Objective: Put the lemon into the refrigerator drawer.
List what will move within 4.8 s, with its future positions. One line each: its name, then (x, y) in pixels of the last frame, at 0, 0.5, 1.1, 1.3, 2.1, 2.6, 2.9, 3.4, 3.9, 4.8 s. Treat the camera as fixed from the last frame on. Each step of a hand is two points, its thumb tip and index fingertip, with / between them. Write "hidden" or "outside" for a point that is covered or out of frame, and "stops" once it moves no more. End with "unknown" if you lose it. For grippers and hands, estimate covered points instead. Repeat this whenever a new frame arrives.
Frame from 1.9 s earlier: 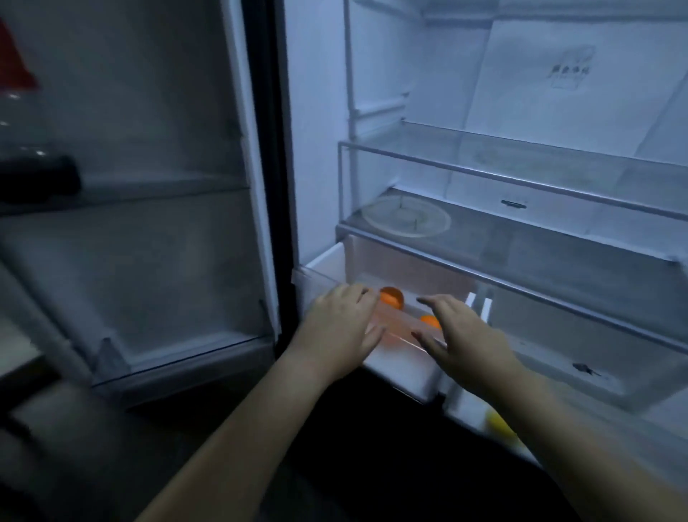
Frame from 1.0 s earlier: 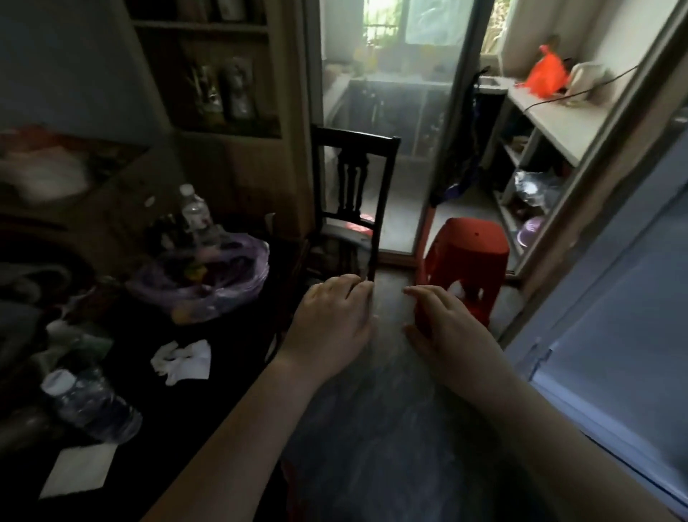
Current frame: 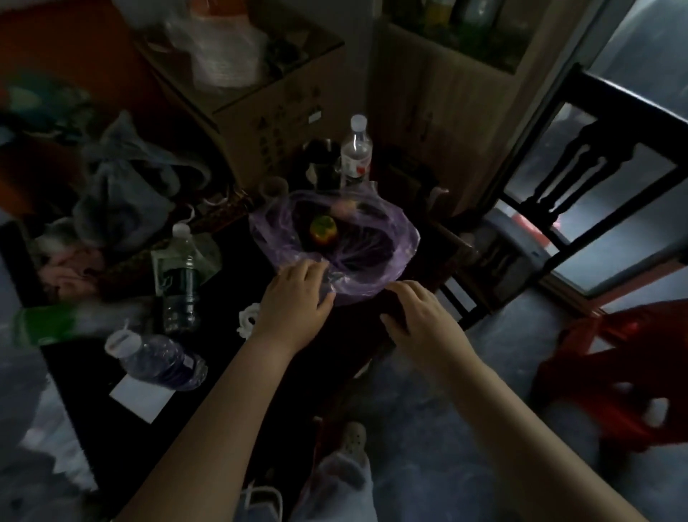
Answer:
yellow lemon: hidden hidden hidden (297, 265) (297, 274) (311, 262) stops
yellow lemon: (344, 207) (344, 207) (344, 207) (344, 207) (338, 208) (346, 226) (345, 218) (350, 223) (351, 231) (351, 232)
left hand: (333, 289)/(325, 259) (333, 246)/(329, 235) (309, 264)/(302, 246) (304, 275)/(296, 254) (295, 286)/(292, 258) (316, 276)/(306, 245) (320, 280)/(310, 247) (318, 278)/(308, 246) stops
right hand: (381, 313)/(385, 277) (359, 252)/(355, 232) (342, 235)/(336, 213) (343, 221)/(334, 200) (337, 214)/(336, 197) (347, 234)/(338, 209) (353, 224)/(344, 211) (349, 233)/(348, 212) (353, 235)/(348, 210) (348, 239)/(349, 218)

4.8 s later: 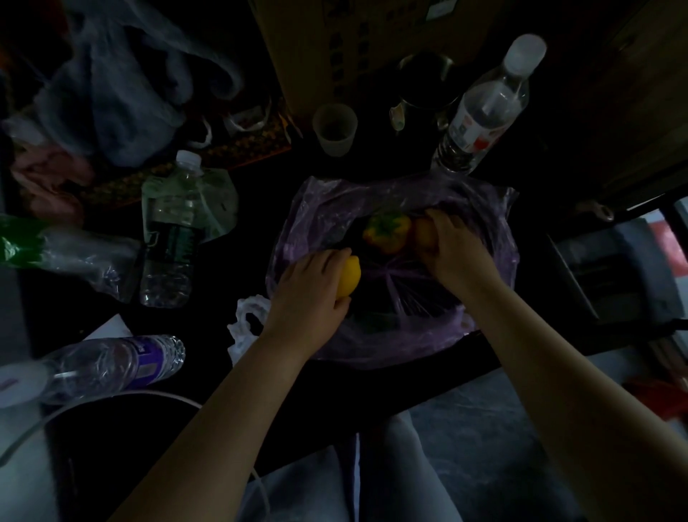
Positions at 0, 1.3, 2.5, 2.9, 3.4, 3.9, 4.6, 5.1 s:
yellow lemon: (348, 276) (350, 279) (402, 269) (405, 272) (405, 270) (408, 271) (586, 400) outside
yellow lemon: (424, 234) (427, 248) (444, 239) (444, 239) (438, 233) (458, 225) outside hidden
purple plastic bag: (391, 271) (397, 285) (384, 297) (387, 300) (377, 298) stops
left hand: (351, 296)/(348, 245) (352, 301)/(349, 251) (408, 295)/(406, 236) (413, 294)/(414, 239) (412, 293)/(410, 239) (415, 295)/(412, 238) (564, 424)/(680, 374) unknown
right hand: (414, 246)/(428, 211) (434, 259)/(432, 245) (436, 298)/(439, 274) (451, 291)/(444, 276) (437, 232)/(444, 207) (446, 241)/(467, 202) outside unknown

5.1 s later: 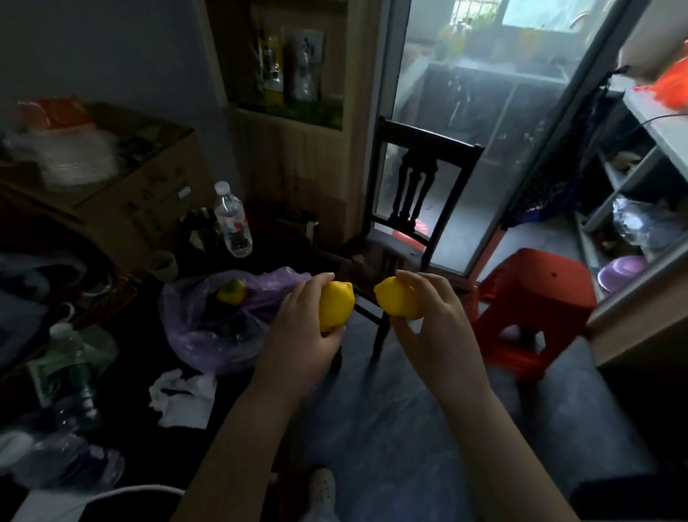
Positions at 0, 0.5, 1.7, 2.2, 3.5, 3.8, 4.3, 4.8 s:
yellow lemon: (335, 303) (384, 359) hidden hidden hidden hidden hidden hidden
yellow lemon: (398, 297) (476, 382) hidden hidden hidden hidden hidden hidden
left hand: (347, 324)/(337, 272) (391, 389)/(396, 327) unknown
right hand: (390, 318)/(398, 272) (457, 401)/(479, 345) unknown

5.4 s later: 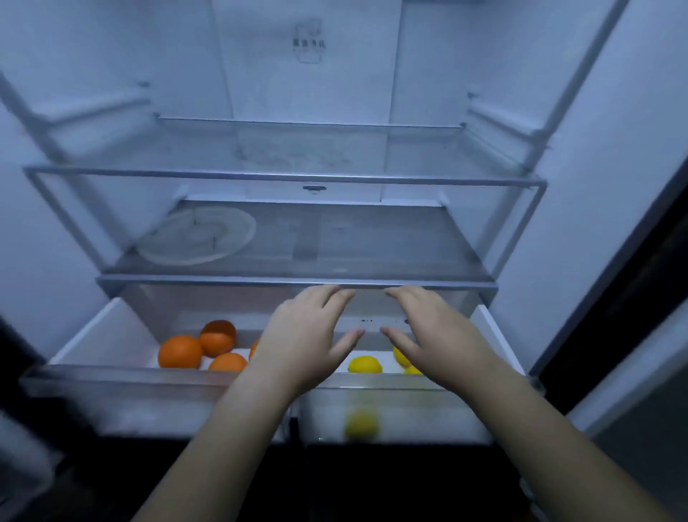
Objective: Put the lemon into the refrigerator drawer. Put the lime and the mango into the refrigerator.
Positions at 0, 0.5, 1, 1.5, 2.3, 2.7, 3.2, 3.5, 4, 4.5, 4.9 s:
left hand: (361, 328)/(350, 296) outside unknown
right hand: (381, 321)/(384, 284) (2, 489)/(34, 412) unknown

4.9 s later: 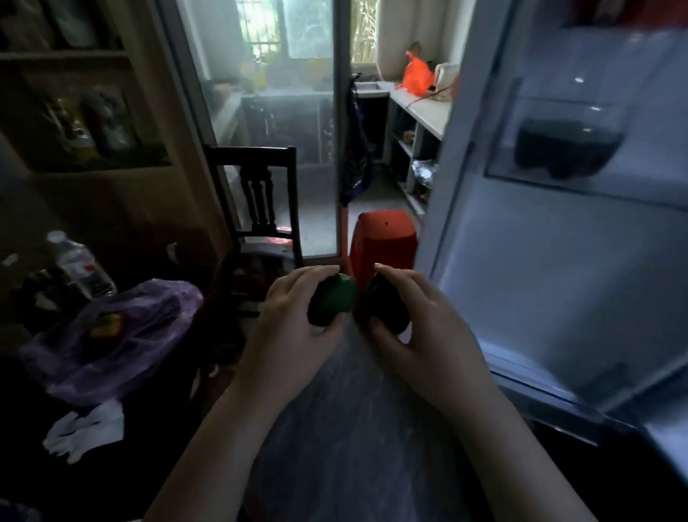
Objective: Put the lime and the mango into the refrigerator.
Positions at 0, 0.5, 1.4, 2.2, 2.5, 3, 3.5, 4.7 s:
green lime: (332, 298) outside hidden hidden hidden hidden hidden hidden
green lime: (385, 302) outside hidden hidden hidden hidden hidden hidden
left hand: (342, 316)/(340, 269) outside unknown
right hand: (366, 322)/(373, 262) outside unknown

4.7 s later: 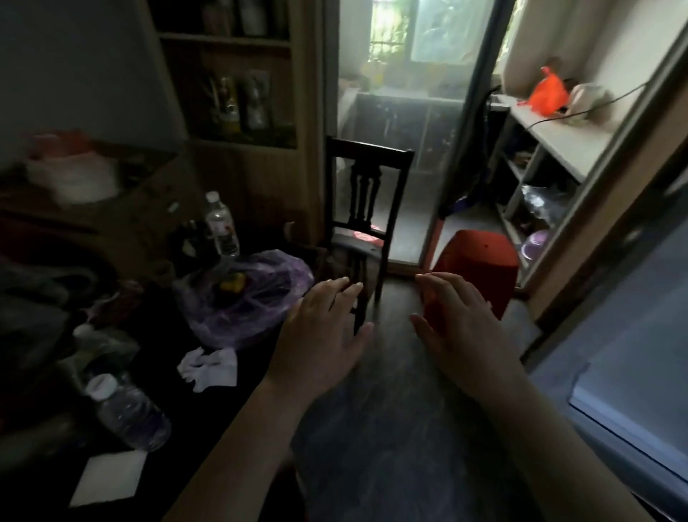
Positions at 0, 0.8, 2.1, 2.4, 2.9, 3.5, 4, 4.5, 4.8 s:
green lime: hidden hidden (214, 296) (215, 300) (209, 284) (236, 262) (379, 275) (676, 379) outside
yellow-green mango: (233, 283) (233, 283) (231, 284) (231, 284) (228, 269) (270, 252) (437, 279) outside outside
left hand: (368, 322)/(356, 288) (242, 302)/(226, 293) (216, 301)/(199, 292) (220, 304)/(197, 297) (214, 288)/(190, 279) (244, 273)/(220, 243) (381, 299)/(374, 244) (671, 415)/outside outside
right hand: (410, 317)/(417, 274) (282, 277)/(275, 257) (234, 289)/(220, 275) (234, 292)/(221, 275) (228, 279)/(216, 259) (262, 271)/(262, 237) (416, 306)/(434, 243) outside outside

